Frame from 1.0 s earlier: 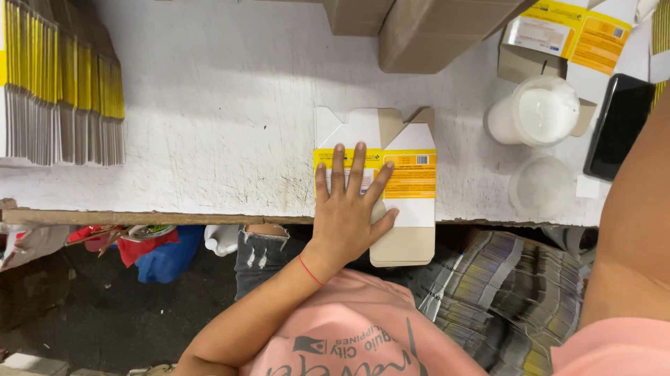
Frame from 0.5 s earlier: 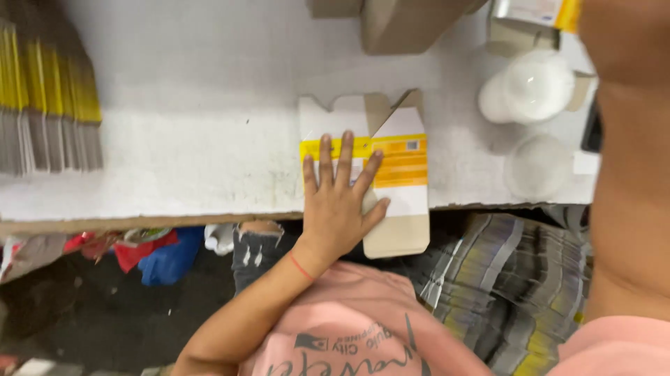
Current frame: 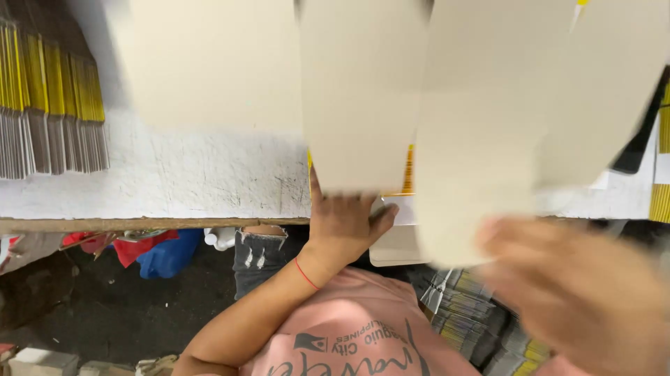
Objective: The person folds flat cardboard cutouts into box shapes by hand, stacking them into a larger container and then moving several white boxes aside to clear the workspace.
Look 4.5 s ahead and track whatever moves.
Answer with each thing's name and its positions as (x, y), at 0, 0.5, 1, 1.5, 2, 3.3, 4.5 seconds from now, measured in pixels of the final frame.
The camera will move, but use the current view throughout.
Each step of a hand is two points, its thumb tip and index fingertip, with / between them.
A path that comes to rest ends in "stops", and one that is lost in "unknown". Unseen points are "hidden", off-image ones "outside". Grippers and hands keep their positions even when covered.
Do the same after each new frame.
yellow and white cardboard box cutout: (403, 104) (363, 174) (389, 176) (389, 178) (392, 177) (386, 180) hidden
left hand: (392, 208)/(386, 164) (370, 241)/(367, 200) (366, 195)/(349, 143) (367, 198)/(349, 145) (365, 200)/(351, 147) (396, 216)/(389, 163) (363, 189)/(341, 140)
right hand: (472, 298)/(458, 260) (407, 210)/(422, 168) (400, 190)/(389, 156) (401, 179)/(385, 151) (487, 196)/(495, 147) unknown

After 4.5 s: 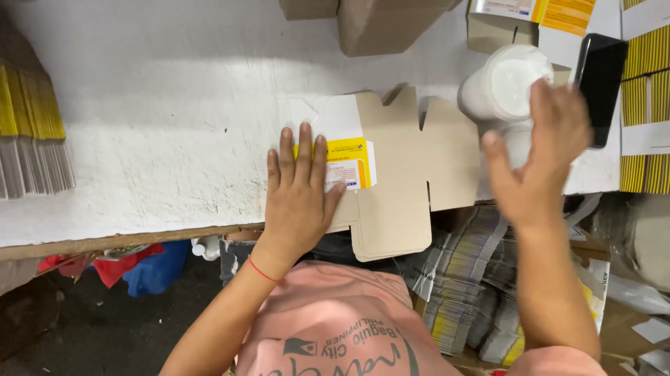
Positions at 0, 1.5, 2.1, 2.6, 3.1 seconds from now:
yellow and white cardboard box cutout: (379, 167) (370, 173) (369, 174) (371, 173) (365, 174)
left hand: (343, 188)/(317, 140) (350, 196)/(333, 143) stops
right hand: (484, 142)/(528, 96) (389, 164)/(376, 149) (382, 166)/(369, 154) (444, 178)/(469, 133) (392, 185)/(404, 144)

